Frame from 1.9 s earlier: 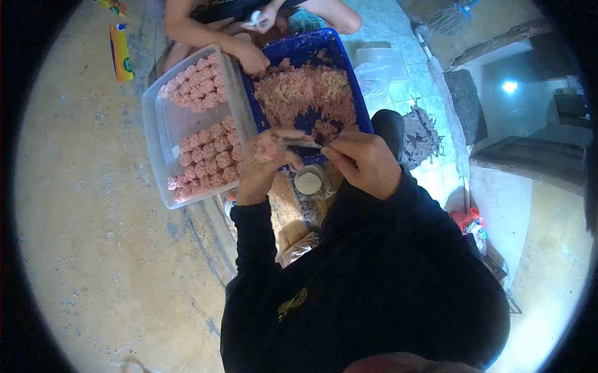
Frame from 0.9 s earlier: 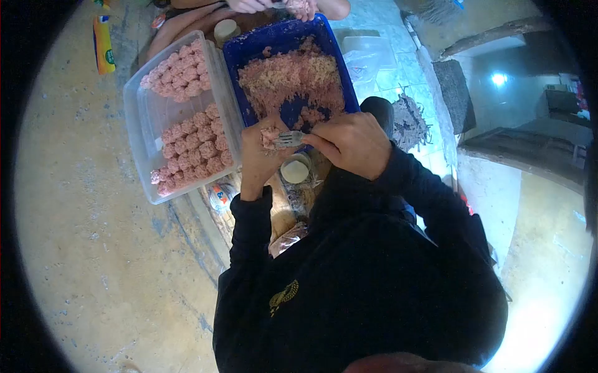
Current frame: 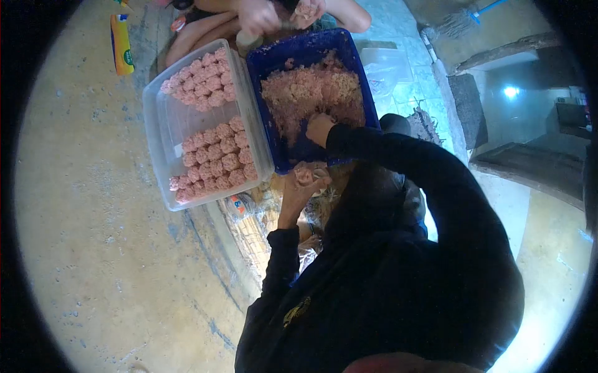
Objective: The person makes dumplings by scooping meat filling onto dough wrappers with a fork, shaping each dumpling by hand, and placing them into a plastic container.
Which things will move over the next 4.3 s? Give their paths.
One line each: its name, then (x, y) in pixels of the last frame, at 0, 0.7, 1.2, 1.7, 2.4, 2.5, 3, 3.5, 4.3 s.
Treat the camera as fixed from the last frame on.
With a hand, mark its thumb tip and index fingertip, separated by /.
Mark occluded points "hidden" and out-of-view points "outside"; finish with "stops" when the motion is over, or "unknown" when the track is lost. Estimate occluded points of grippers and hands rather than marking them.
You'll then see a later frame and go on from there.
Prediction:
metal fork: (332, 163) (345, 159) (357, 165) (351, 169) (344, 158) (354, 151) (353, 158) (382, 130) hidden
meat dumpling in round wrapper: (305, 173) (314, 160) (323, 168) (318, 164) (323, 156) (309, 151) (170, 160) (174, 163) (182, 168)
left hand: (326, 177)/(319, 176) (347, 163)/(330, 157) (356, 177)/(341, 169) (348, 174)/(334, 165) (356, 157)/(341, 146) (341, 152)/(321, 138) (176, 166)/(176, 153) (188, 168)/(185, 157) (316, 193)/(317, 185)
right hand: (318, 131)/(319, 130) (362, 166)/(365, 160) (376, 168)/(381, 164) (373, 173)/(379, 166) (367, 165)/(366, 163) (378, 158)/(375, 156) (373, 167)/(375, 167) (391, 138)/(391, 135) (347, 133)/(348, 130)

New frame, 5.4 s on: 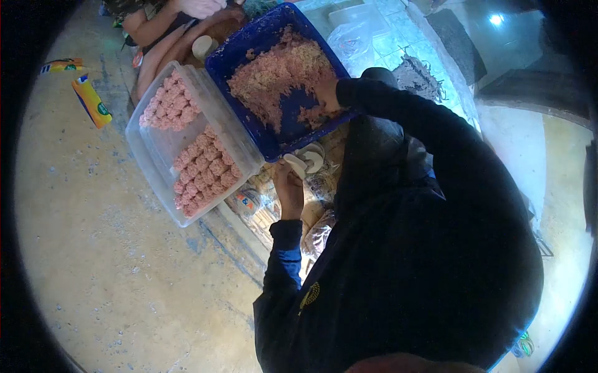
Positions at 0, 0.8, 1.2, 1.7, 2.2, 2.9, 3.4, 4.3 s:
metal fork: hidden (319, 119) (303, 106) (292, 120) hidden hidden (266, 125) (284, 145)
meat dumpling in round wrapper: (295, 165) (274, 154) (292, 108) (265, 132) (253, 151) (230, 187) (238, 190) (270, 154)
left hand: (282, 162)/(290, 157) (264, 159)/(264, 153) (267, 119)/(279, 100) (253, 137)/(259, 123) (244, 156)/(245, 136) (206, 202)/(213, 173) (217, 202)/(221, 176) (249, 152)/(261, 131)
right hand: (326, 107)/(327, 104) (325, 114)/(327, 114) (328, 124)/(306, 108) (313, 115)/(307, 112) (324, 103)/(323, 101) (285, 125)/(285, 121) (275, 123)/(277, 116) (301, 142)/(309, 137)

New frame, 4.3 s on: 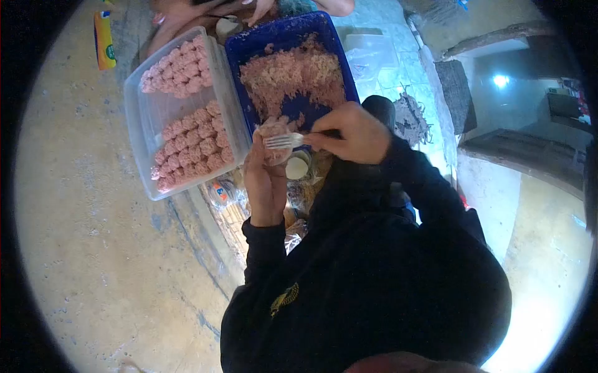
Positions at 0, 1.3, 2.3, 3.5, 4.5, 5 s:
metal fork: (292, 140) (313, 146) (311, 149) (316, 161) (320, 152) (300, 146)
meat dumpling in round wrapper: (275, 145) (285, 159) (284, 151) (288, 159) (257, 148) (287, 146)
left hand: (255, 137)/(270, 121) (308, 168)/(310, 98) (330, 156)/(308, 128) (319, 175)/(307, 161) (289, 141)/(279, 124) (315, 145)/(303, 135)
right hand: (309, 141)/(317, 140) (335, 148)/(339, 148) (331, 155)/(333, 155) (334, 158)/(335, 152) (363, 112)/(358, 110) (325, 147)/(312, 133)

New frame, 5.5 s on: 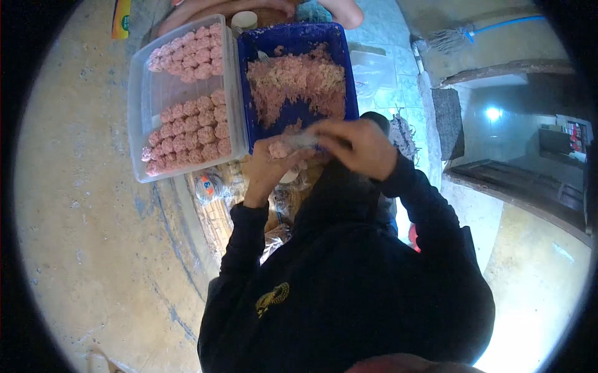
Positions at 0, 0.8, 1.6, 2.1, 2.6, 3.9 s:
metal fork: (305, 140) (311, 106) (315, 116) (328, 100) hidden (324, 148)
meat dumpling in round wrapper: (279, 148) (276, 143) (272, 146) (281, 136) (265, 149) (300, 150)
left hand: (309, 153)/(305, 139) (300, 148)/(291, 134) (291, 146)/(288, 141) (310, 141)/(300, 132) (285, 148)/(279, 142) (328, 158)/(316, 151)
right hand: (322, 148)/(313, 137) (326, 105)/(322, 100) (329, 118)/(327, 114) (343, 107)/(340, 106) (321, 123)/(323, 122) (345, 153)/(354, 155)

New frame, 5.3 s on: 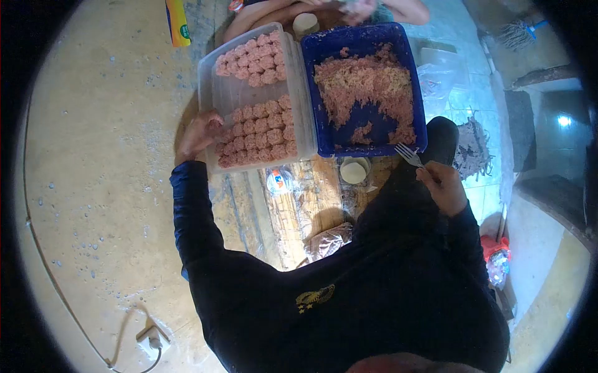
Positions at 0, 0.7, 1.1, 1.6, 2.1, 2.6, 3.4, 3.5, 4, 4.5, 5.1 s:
metal fork: (411, 157) (401, 164) (398, 164) (421, 128) hidden hidden hidden hidden (377, 132) (377, 137) (369, 137)
round dough wrapper with filling: (353, 173) (353, 173) (353, 173) (353, 173) (356, 173) (351, 174) (348, 170) (349, 167) (343, 150) (347, 135) (355, 135)
left hand: (220, 130)/(223, 121) (217, 132)/(226, 125) (221, 138)/(225, 125) (233, 130)/(234, 113) (358, 182)/(361, 173) (354, 182)/(356, 180) (345, 163)/(346, 159) (341, 163)/(340, 159) (329, 146)/(338, 142) (345, 129)/(345, 118) (346, 132)/(347, 116)
right hand: (421, 170)/(424, 178) (409, 177)/(414, 180) (407, 177)/(414, 182) (431, 134)/(431, 132) (394, 121)/(397, 119) (400, 125)/(399, 120) (386, 133)/(384, 112) (378, 126)/(378, 100) (389, 134)/(386, 137) (393, 150)/(391, 143) (382, 154)/(383, 147)

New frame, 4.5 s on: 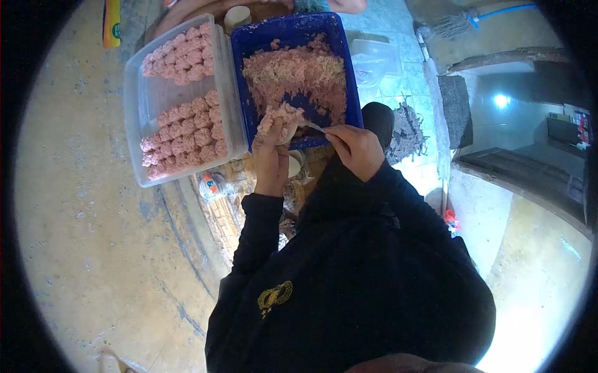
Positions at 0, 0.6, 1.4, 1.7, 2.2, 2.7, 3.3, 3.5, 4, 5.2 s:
metal fork: (313, 126) (305, 126) (332, 122) (310, 132) (364, 127) (327, 115) (367, 117) (326, 112) (320, 135) (319, 141)
round dough wrapper with filling: (279, 127) (291, 125) (293, 126) (295, 134) (287, 132) (295, 128) (297, 130) (307, 131) (310, 129) (301, 140)
left hand: (277, 121)/(277, 110) (280, 123)/(280, 106) (277, 116)/(288, 103) (289, 126)/(292, 105) (272, 121)/(283, 111) (274, 120)/(291, 109) (284, 118)/(301, 106) (294, 119)/(309, 109) (289, 115)/(315, 109) (307, 165)/(282, 105)
right hand: (330, 138)/(328, 131) (320, 143)/(321, 136) (348, 138)/(350, 139) (326, 146)/(327, 141) (374, 133)/(378, 137) (340, 131)/(343, 130) (379, 131)/(383, 136) (339, 124)/(342, 126) (338, 139)/(343, 139) (343, 152)/(348, 157)

